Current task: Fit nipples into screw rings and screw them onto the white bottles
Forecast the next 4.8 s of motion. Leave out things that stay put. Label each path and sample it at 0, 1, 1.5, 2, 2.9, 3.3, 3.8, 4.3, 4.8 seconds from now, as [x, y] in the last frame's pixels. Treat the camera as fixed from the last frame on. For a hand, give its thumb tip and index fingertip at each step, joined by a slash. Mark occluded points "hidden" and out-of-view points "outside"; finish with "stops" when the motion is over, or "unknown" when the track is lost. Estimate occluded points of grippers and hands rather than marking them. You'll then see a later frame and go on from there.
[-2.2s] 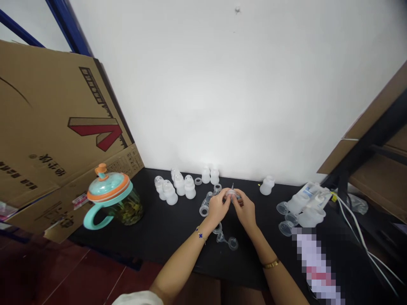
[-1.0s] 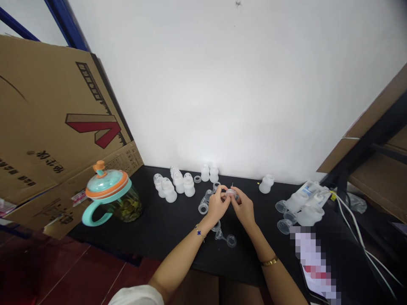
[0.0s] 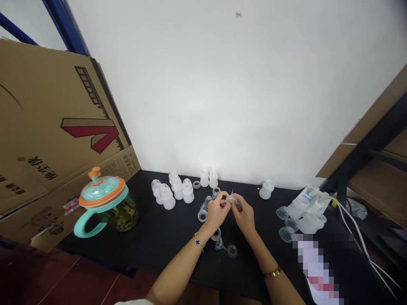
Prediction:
left hand: [230, 201]/[230, 199] [228, 199]/[230, 190] [229, 199]/[229, 196] [229, 199]/[228, 199] [228, 200]/[228, 201] [228, 200]/[228, 202] [229, 199]/[232, 199] [227, 200]/[229, 198] [227, 199]/[230, 195]

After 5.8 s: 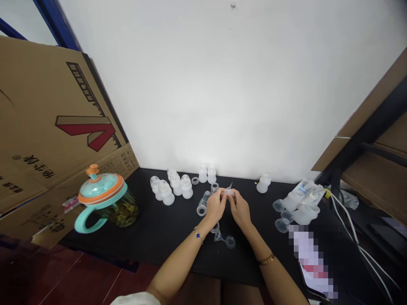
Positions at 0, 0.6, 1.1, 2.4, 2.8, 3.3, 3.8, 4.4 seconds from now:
left hand: [226, 194]/[228, 193] [226, 193]/[228, 195] [226, 194]/[227, 192] [226, 193]/[227, 197] [225, 188]/[226, 196] [227, 190]/[227, 189] [229, 192]/[232, 191] [233, 197]/[234, 194]

